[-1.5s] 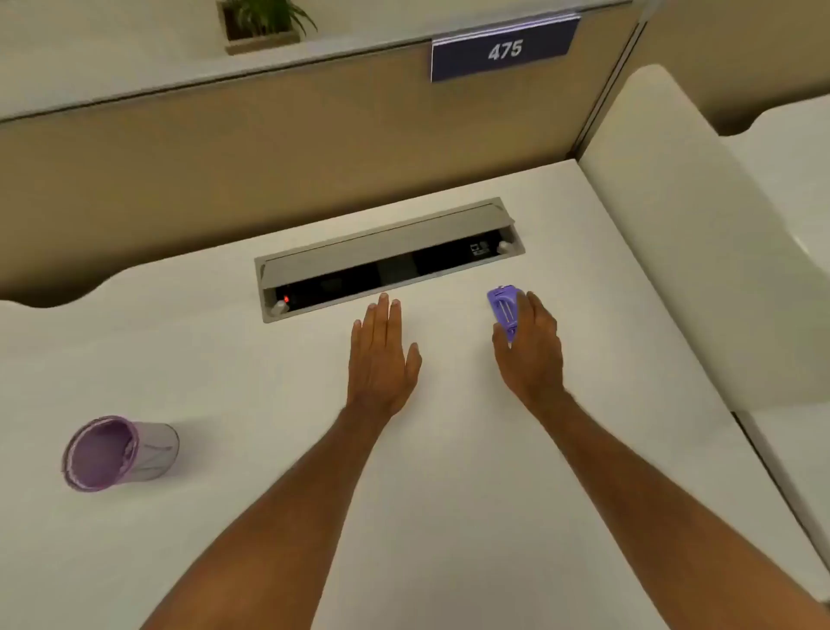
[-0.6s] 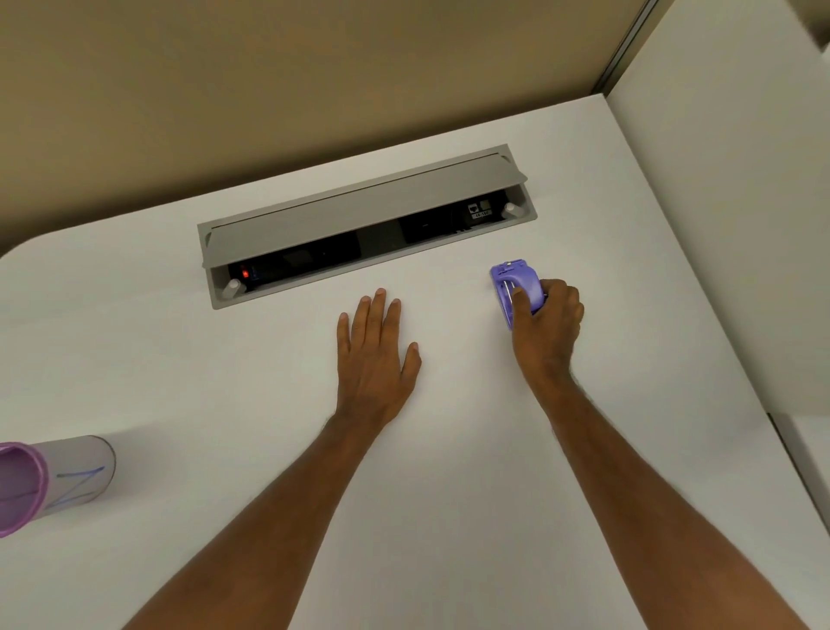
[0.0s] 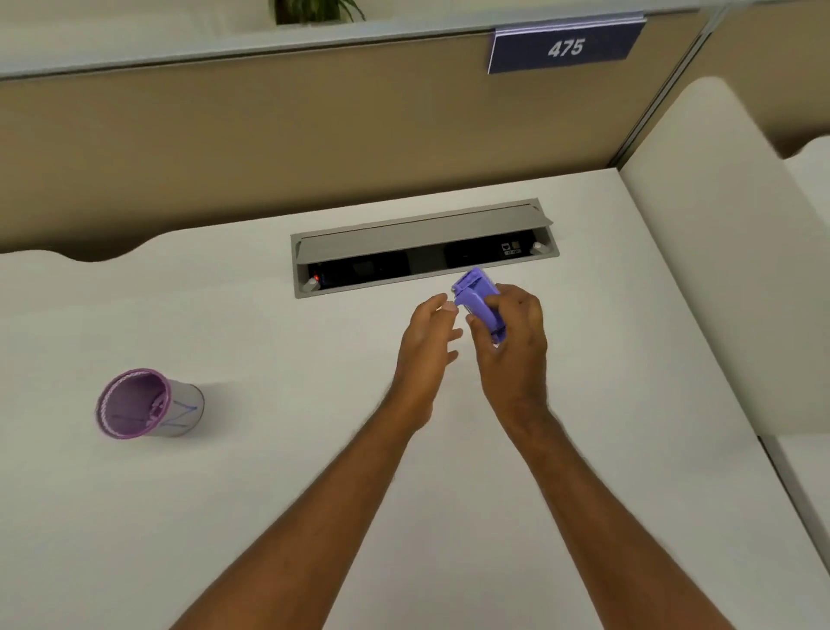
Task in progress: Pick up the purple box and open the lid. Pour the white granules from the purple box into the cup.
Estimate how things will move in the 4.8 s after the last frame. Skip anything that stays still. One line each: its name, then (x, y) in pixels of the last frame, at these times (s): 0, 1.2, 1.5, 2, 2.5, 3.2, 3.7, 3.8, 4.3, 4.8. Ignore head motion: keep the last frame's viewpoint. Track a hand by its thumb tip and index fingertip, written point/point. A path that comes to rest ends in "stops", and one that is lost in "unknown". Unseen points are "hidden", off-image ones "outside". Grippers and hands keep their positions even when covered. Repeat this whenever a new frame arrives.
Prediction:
purple box-shaped hole punch: (479, 303) (113, 520) (104, 518) (133, 501) (122, 503) (128, 503) (129, 504) (123, 505) (101, 503) (67, 416)
clear plastic lid: hidden outside outside outside outside (177, 482) (139, 504) (90, 524) (26, 536) (26, 536)
left hand: (444, 306)/(444, 298) (76, 485)/(117, 473) (61, 487)/(125, 465) (107, 482)/(142, 472) (72, 483)/(114, 470) (83, 476)/(131, 467) (85, 477)/(135, 467) (78, 476)/(122, 466) (56, 472)/(113, 457) (33, 427)/(66, 406)
right hand: (465, 327)/(483, 300) (152, 570)/(94, 552) (154, 561)/(82, 551) (133, 551)/(80, 534) (76, 511)/(67, 487) (255, 473)/(264, 463) (236, 473)/(231, 469) (192, 479)/(187, 478) (122, 501)/(120, 489) (91, 414)/(77, 410)

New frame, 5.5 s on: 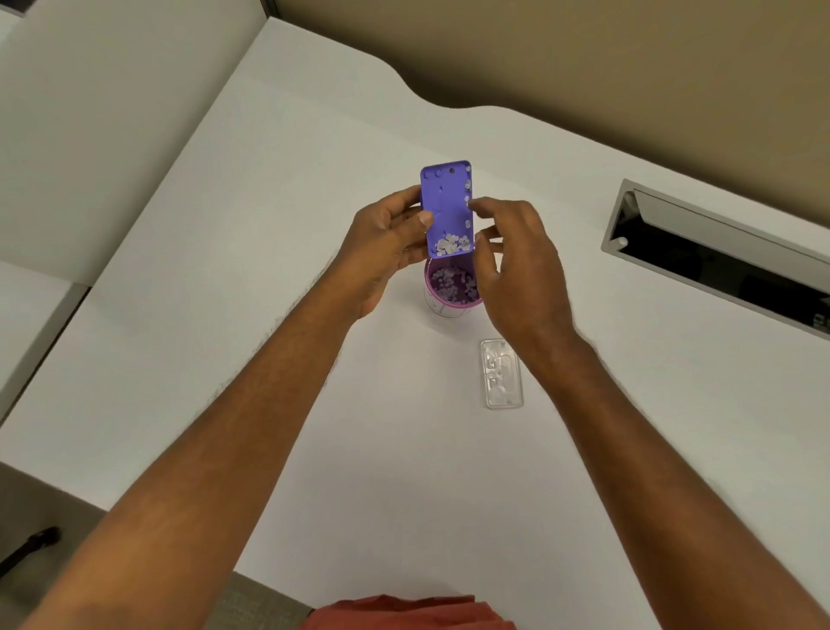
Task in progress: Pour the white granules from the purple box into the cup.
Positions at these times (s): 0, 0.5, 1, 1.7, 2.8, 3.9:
purple box-shaped hole punch: (447, 209) (449, 219) (449, 215) (459, 221) (471, 238) (481, 283)
left hand: (426, 218)/(428, 195) (428, 226)/(425, 202) (428, 227)/(421, 200) (438, 237)/(429, 204) (455, 265)/(450, 221) (471, 309)/(444, 243)
right hand: (479, 233)/(482, 199) (478, 267)/(478, 198) (471, 293)/(472, 250) (471, 302)/(469, 257) (514, 275)/(508, 260) (497, 305)/(509, 283)

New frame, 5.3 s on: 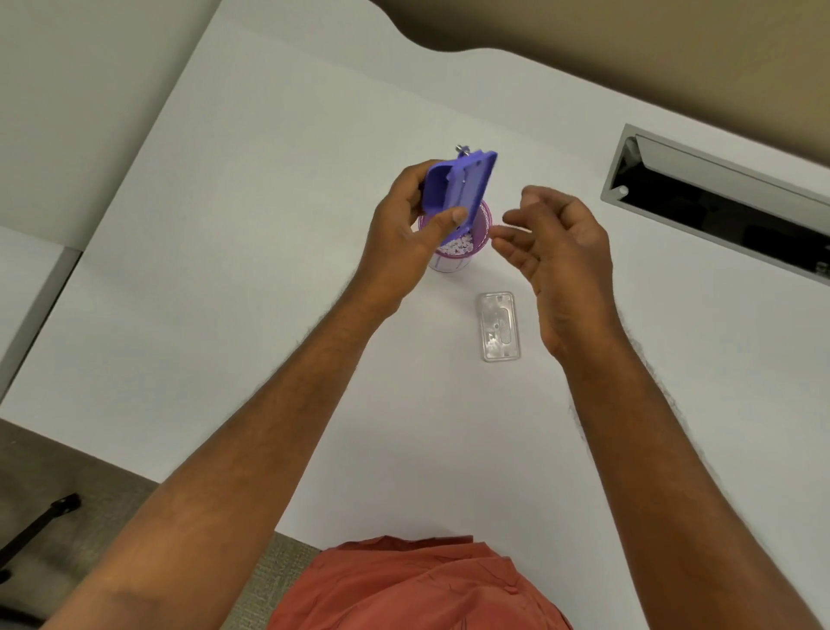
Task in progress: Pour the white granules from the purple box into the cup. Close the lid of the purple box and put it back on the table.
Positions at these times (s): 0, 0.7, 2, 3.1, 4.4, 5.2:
purple box-shaped hole punch: (460, 192) (455, 196) (494, 235) (567, 304) (822, 385) outside
clear plastic lid: (498, 326) (495, 325) (503, 244) (602, 350) outside outside
left hand: (458, 211)/(441, 172) (444, 202)/(445, 178) (472, 209)/(487, 198) (558, 257)/(565, 257) (822, 345)/(769, 329) outside
right hand: (527, 212)/(523, 205) (482, 347)/(501, 319) (532, 232)/(537, 217) (623, 255)/(619, 260) (801, 446)/outside outside

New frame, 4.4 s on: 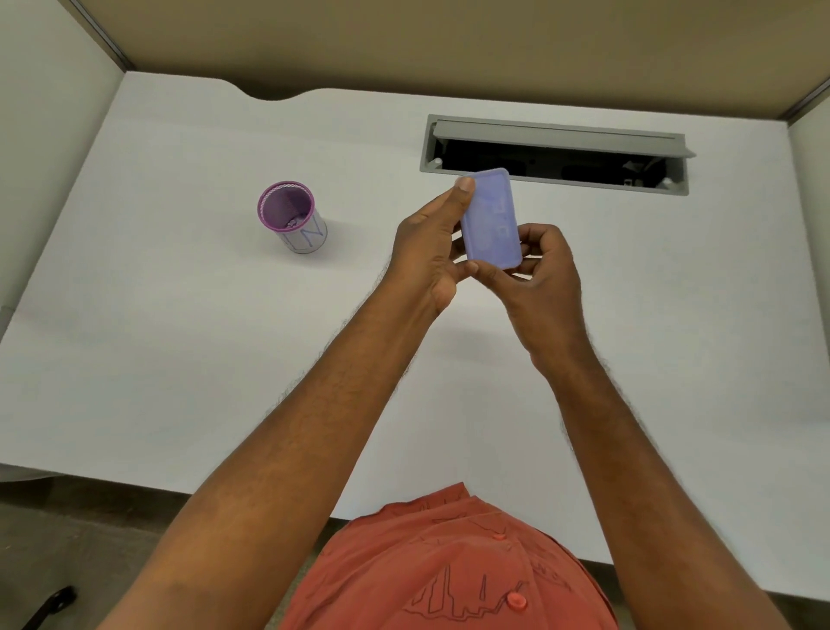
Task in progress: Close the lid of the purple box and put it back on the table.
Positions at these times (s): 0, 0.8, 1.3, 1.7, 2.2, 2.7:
purple box-shaped hole punch: (489, 220) (604, 209) (633, 216) (663, 230) (681, 234) (676, 235)
clear plastic lid: (490, 220) (611, 205) hidden hidden hidden hidden
left hand: (470, 191)/(467, 200) (590, 184)/(572, 188) (639, 189)/(608, 186) (620, 214)/(598, 197) (592, 256)/(581, 226) (588, 260)/(577, 231)
right hand: (472, 258)/(514, 236) (614, 225)/(624, 208) (628, 220)/(646, 208) (673, 231)/(680, 229) (689, 233)/(701, 233) (690, 233)/(690, 237)

